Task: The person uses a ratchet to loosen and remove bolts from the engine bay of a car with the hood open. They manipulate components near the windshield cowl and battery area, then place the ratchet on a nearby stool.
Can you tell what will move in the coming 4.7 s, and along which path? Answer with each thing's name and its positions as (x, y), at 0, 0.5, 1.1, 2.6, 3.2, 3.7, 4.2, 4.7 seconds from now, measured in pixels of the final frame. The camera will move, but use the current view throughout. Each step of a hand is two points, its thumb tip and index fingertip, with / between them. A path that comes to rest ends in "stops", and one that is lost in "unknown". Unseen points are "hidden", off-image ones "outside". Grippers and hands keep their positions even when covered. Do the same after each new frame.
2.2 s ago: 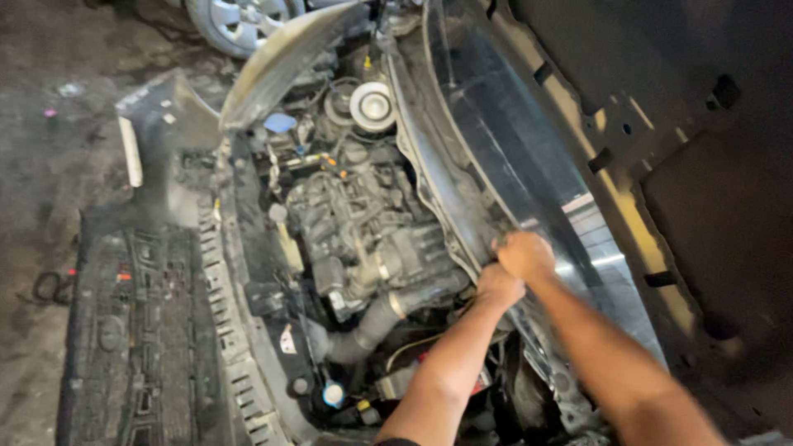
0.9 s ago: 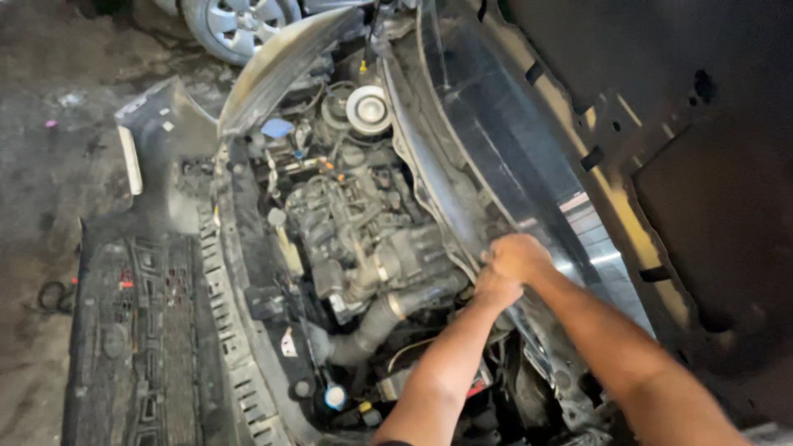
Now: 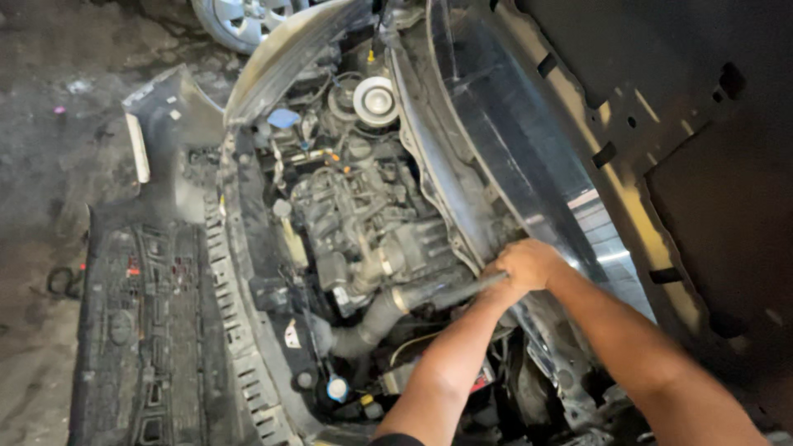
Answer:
long-handled metal ratchet with socket extension: (491, 281) (494, 236) (490, 266) (489, 240) (496, 253) (498, 224) (492, 238) (481, 285)
left hand: (529, 268)/(525, 266) (521, 276)/(516, 279) (527, 267)/(519, 255) (516, 268)/(512, 262) (519, 260)/(513, 260) (515, 267)/(510, 270) (520, 264)/(514, 264) (519, 257)/(504, 243)
right hand: (503, 281)/(505, 271) (495, 235)/(508, 240) (497, 268)/(507, 266) (488, 245)/(497, 247) (496, 264)/(504, 262) (498, 222)/(507, 226) (493, 243)/(501, 245) (497, 284)/(497, 274)

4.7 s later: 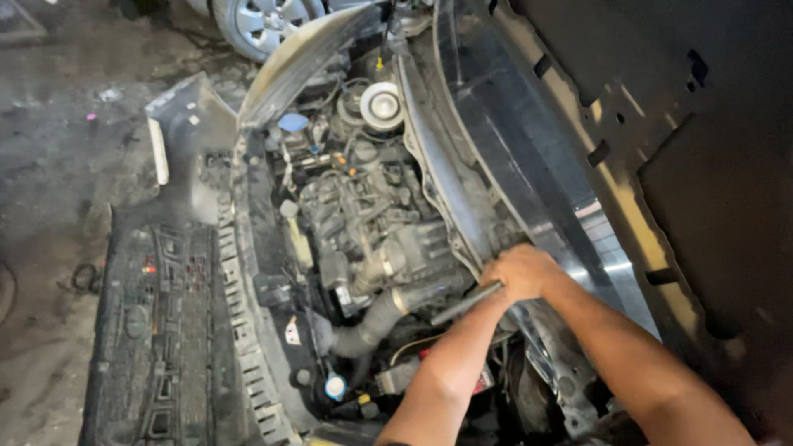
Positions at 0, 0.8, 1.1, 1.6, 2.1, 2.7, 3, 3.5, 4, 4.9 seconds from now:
long-handled metal ratchet with socket extension: (488, 291) (484, 294) (497, 251) (489, 292) (487, 244) (485, 258) (491, 232) (490, 257) (490, 269) (501, 230)
right hand: (504, 290)/(504, 280) (494, 291)/(482, 283) (494, 254)/(503, 253) (508, 288)/(503, 279) (489, 248)/(501, 248) (491, 256)/(497, 249) (491, 235)/(502, 237) (498, 250)/(508, 245) (497, 273)/(501, 269) (503, 230)/(511, 233)

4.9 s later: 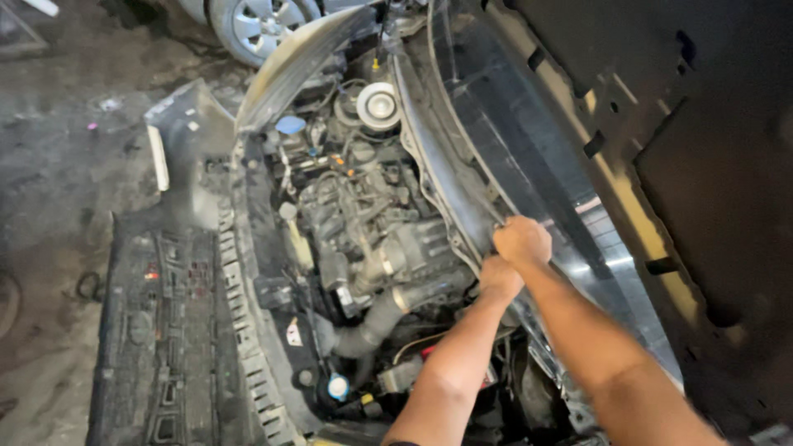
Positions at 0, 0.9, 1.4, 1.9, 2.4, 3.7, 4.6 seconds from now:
long-handled metal ratchet with socket extension: (497, 227) (489, 238) (482, 286) (489, 247) (500, 227) (485, 258) (483, 292)
right hand: (499, 227)/(506, 229) (495, 246)/(491, 242) (503, 282)/(503, 273) (488, 252)/(497, 254) (501, 226)/(511, 231) (497, 266)/(497, 261) (501, 285)/(497, 278)

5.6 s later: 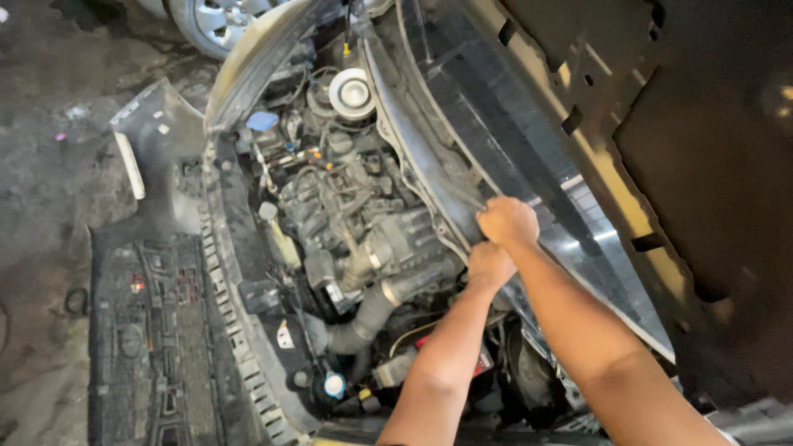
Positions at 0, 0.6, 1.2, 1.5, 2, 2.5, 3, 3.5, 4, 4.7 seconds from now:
long-handled metal ratchet with socket extension: (480, 207) (476, 252) (474, 207) (471, 255) (479, 240) (473, 248) (461, 274) outside outside outside
left hand: (518, 249)/(507, 251) (518, 244)/(513, 243) (526, 250)/(516, 247) (518, 263)/(511, 253) (518, 254)/(514, 246) (519, 253)/(515, 243) (506, 267)/(502, 251) outside outside outside/(584, 417)
right hand: (479, 213)/(488, 212) (484, 258)/(492, 251) (483, 217)/(495, 217) (495, 257)/(488, 247) (478, 244)/(495, 240) (497, 252)/(494, 243) (481, 280)/(478, 266) outside outside outside

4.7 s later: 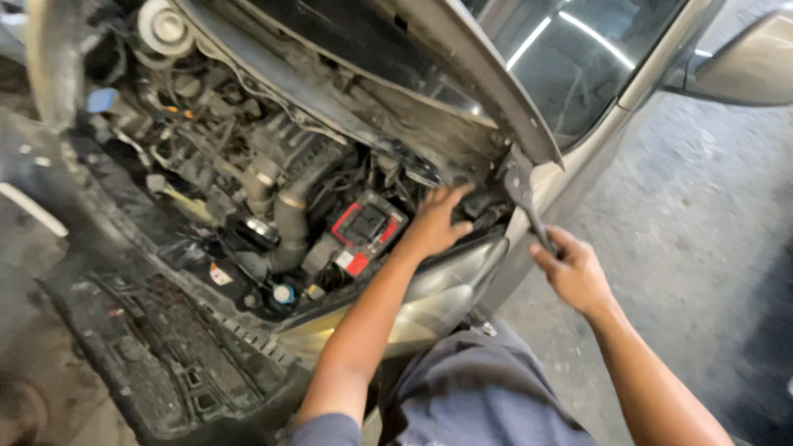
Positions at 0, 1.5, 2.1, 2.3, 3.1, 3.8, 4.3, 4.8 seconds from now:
long-handled metal ratchet with socket extension: (534, 218) (519, 194) (487, 178) (448, 168) (460, 214) (444, 185) (445, 209) (459, 152)
left hand: (466, 225)/(463, 189) (511, 199)/(519, 185) (482, 206)/(474, 191) (475, 217)/(461, 197) (500, 174)/(492, 160) (499, 171)/(495, 159) (495, 176)/(493, 162) (490, 175)/(488, 162)
right hand: (528, 251)/(529, 236) (505, 205)/(541, 176) (506, 208)/(508, 198) (486, 192)/(492, 183) (486, 221)/(480, 212) (481, 197)/(472, 189) (476, 188)/(469, 181) (470, 157)/(469, 145)

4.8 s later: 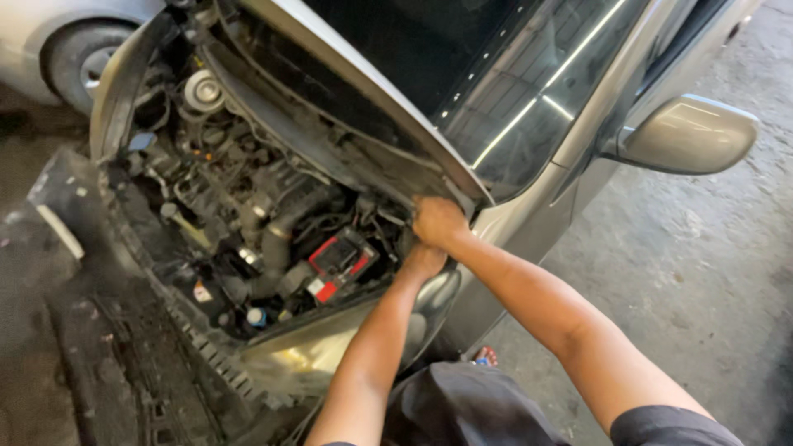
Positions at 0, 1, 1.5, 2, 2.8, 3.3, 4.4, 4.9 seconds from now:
long-handled metal ratchet with socket extension: (415, 217) (400, 273) (417, 210) (420, 220) (410, 220) (395, 269) (393, 250) (391, 268)
right hand: (415, 219)/(416, 210) (421, 253)/(417, 247) (425, 227)/(424, 221) (421, 224)/(422, 212) (422, 230)/(419, 227) (417, 263)/(408, 262) (416, 253)/(401, 248) (417, 260)/(410, 257)

